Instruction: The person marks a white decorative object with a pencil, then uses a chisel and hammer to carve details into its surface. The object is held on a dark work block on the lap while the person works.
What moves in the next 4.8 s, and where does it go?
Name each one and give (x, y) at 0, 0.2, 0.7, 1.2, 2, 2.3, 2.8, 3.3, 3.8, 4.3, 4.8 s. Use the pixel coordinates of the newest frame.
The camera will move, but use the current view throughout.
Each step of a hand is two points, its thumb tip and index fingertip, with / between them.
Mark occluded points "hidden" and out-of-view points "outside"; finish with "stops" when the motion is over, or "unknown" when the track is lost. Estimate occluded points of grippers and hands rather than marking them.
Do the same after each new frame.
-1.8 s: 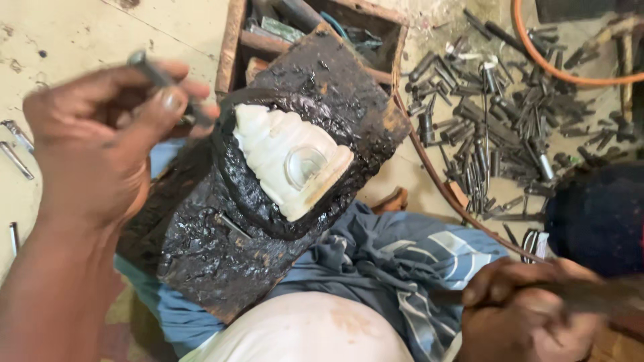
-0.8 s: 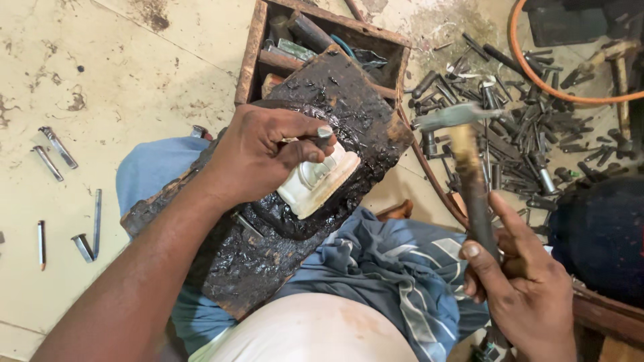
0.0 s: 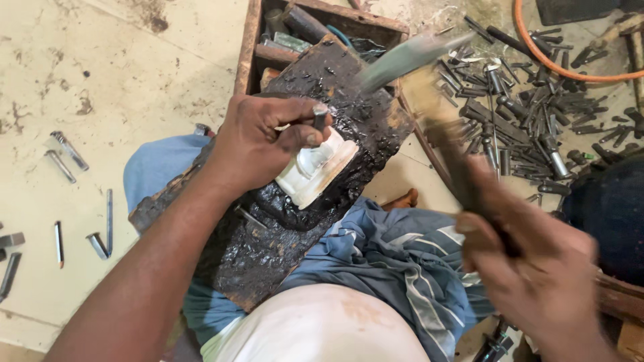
wooden-handled hammer: (443, 126) (479, 121) (477, 138) (573, 108) (478, 132) (485, 128) (478, 134) (609, 141) (575, 124) (416, 154) (475, 157)
small steel chisel: (319, 119) (316, 120) (317, 119) (320, 124) (322, 122) (317, 120) (318, 123) (322, 126) (326, 131) (329, 132) (336, 133)
left hand: (317, 131)/(325, 127) (317, 130)/(325, 124) (319, 135)/(327, 121) (318, 134)/(327, 118) (321, 134)/(329, 121) (314, 130)/(325, 114) (314, 135)/(327, 119) (317, 134)/(329, 120) (324, 137)/(333, 124) (319, 137)/(334, 122) (334, 141)/(337, 124)
right hand: (457, 208)/(469, 151) (502, 230)/(524, 177) (505, 234)/(517, 183) (534, 227)/(547, 168) (494, 228)/(516, 175) (506, 229)/(530, 174) (504, 229)/(523, 173) (514, 231)/(533, 186) (512, 232)/(511, 218) (452, 240)/(466, 191) (454, 229)/(460, 206)

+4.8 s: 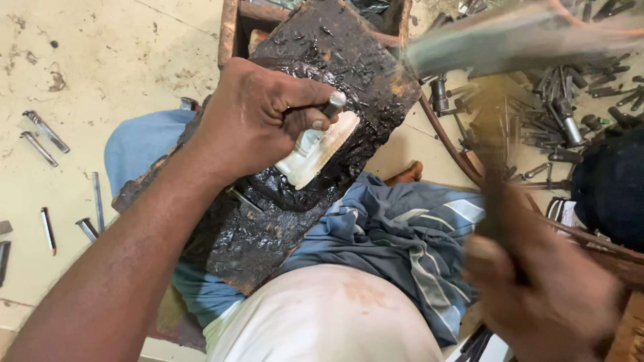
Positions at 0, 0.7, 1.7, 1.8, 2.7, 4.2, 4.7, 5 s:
wooden-handled hammer: (493, 131) (470, 151) (578, 115) (576, 115) (642, 123) (549, 108) (439, 142) (428, 154)
small steel chisel: (333, 106) (322, 101) (321, 93) (322, 89) (324, 90) (337, 102) (341, 107) (341, 111)
left hand: (331, 115)/(334, 95) (317, 106)/(330, 88) (320, 107)/(327, 89) (318, 106)/(326, 88) (321, 109)/(326, 88) (332, 117)/(337, 92) (332, 121)/(343, 99) (323, 120)/(345, 99)
right hand: (466, 213)/(472, 186) (477, 250)/(506, 210) (544, 239)/(607, 171) (547, 237)/(608, 170) (575, 211)/(588, 170) (458, 235)/(469, 195) (442, 215)/(475, 164) (442, 238)/(470, 191)

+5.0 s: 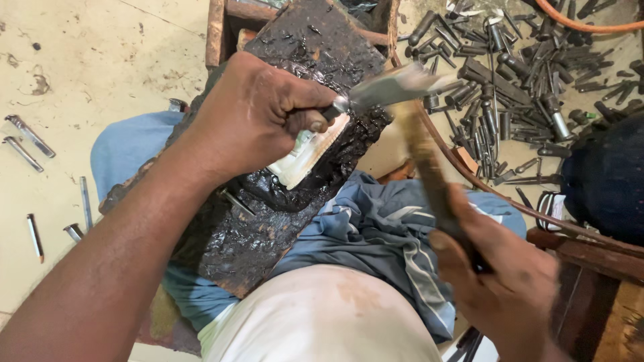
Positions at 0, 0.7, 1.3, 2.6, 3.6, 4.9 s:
wooden-handled hammer: (423, 151) (595, 220) (605, 279) (523, 169) (493, 192) (454, 116)
small steel chisel: (334, 110) (329, 94) (335, 108) (348, 119) (275, 73) (330, 109)
left hand: (317, 119)/(339, 97) (328, 111)/(330, 89) (327, 118)/(335, 94) (330, 127)/(350, 110) (283, 82)/(289, 55) (319, 111)/(335, 98)
right hand: (439, 235)/(465, 187) (529, 267)/(550, 239) (509, 269)/(510, 243) (459, 240)/(462, 227) (466, 270)/(503, 233) (476, 226)/(499, 166)

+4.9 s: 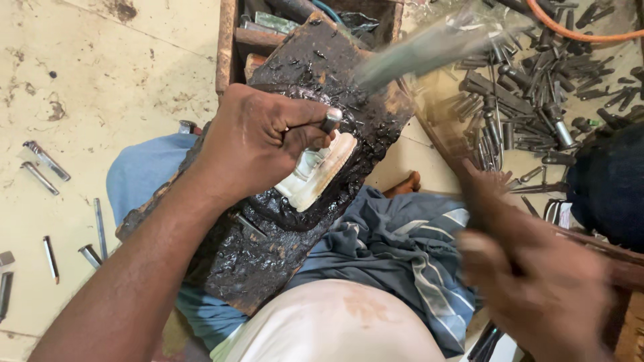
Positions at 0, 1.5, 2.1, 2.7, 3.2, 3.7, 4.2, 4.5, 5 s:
wooden-handled hammer: (448, 126) (386, 57) (430, 131) (413, 148) (443, 158) (470, 107) (445, 61) (392, 59) (353, 68)
small steel chisel: (330, 123) (116, 236) (152, 184) (187, 132) (185, 125) (261, 111) (259, 112) (259, 111) (264, 116)
dark pitch-covered work block: (277, 173) (253, 185) (263, 121) (250, 127) (219, 148) stops
white decorative carved piece: (312, 169) (296, 157) (284, 115) (276, 122) (248, 165) stops
left hand: (320, 125)/(334, 112) (126, 238)/(118, 246) outside (192, 135)/(190, 128) (200, 136)/(196, 118) (268, 121)/(259, 103) (258, 115)/(263, 107) (257, 116)/(262, 105) (255, 124)/(259, 98)
right hand: (474, 229)/(494, 172) (376, 104)/(383, 87) (412, 179)/(413, 162) (394, 192)/(399, 178) (452, 217)/(455, 193) (503, 209)/(517, 142) (517, 186)/(531, 96) (498, 186)/(494, 100) (454, 185)/(441, 116)

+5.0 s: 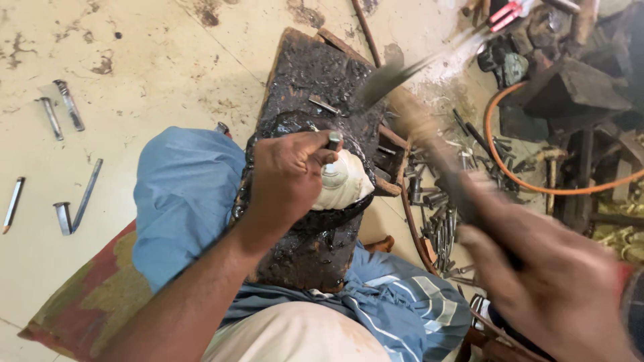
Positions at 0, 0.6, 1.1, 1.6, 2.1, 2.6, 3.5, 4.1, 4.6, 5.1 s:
wooden-handled hammer: (428, 141) (387, 162) (482, 152) (438, 175) (490, 179) (602, 281) (517, 177) (550, 183) (419, 183) (408, 192)
small steel chisel: (332, 145) (332, 144) (341, 145) (339, 146) (341, 145) (341, 148) (343, 148) stops
left hand: (319, 147)/(337, 130) (319, 150)/(343, 127) (322, 151)/(343, 135) (339, 142)/(353, 138) (320, 151)/(344, 132) (319, 157)/(341, 136) (328, 153)/(342, 138) (336, 153)/(351, 138) (345, 153)/(352, 142) (346, 150)/(360, 141)
right hand: (476, 248)/(483, 196) (445, 267)/(449, 210) (484, 243)/(507, 198) (464, 258)/(482, 215) (493, 271)/(520, 219) (558, 287)/(538, 281) (513, 276)/(534, 237) (481, 248)/(491, 215) (449, 265)/(464, 227) (440, 269)/(456, 232)

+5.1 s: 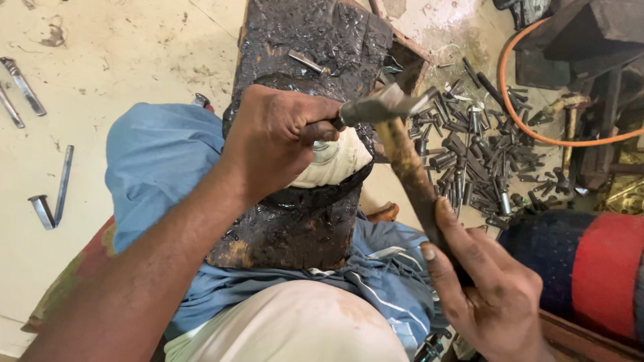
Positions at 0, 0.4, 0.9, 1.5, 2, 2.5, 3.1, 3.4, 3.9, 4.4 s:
wooden-handled hammer: (408, 166) (467, 163) (416, 170) (444, 177) (435, 181) (455, 183) (473, 167) (488, 151) (449, 105) (504, 127)
small steel chisel: (337, 123) (346, 122) (343, 127) (349, 131) (347, 133) (346, 127) (309, 119) stops
left hand: (336, 121)/(352, 110) (342, 120)/(356, 113) (338, 125)/(348, 124) (326, 131)/(358, 119) (321, 133)/(356, 124) (347, 119)/(365, 117) (305, 125)/(314, 109) (302, 122)/(313, 107) (295, 123)/(315, 103) (303, 121)/(311, 105)
right hand: (443, 251)/(462, 211) (457, 255)/(480, 213) (440, 253)/(463, 210) (442, 267)/(463, 228) (434, 262)/(460, 219) (441, 257)/(470, 222) (464, 254)/(497, 211) (486, 255)/(525, 199) (466, 218)/(489, 165) (507, 237)/(543, 181)

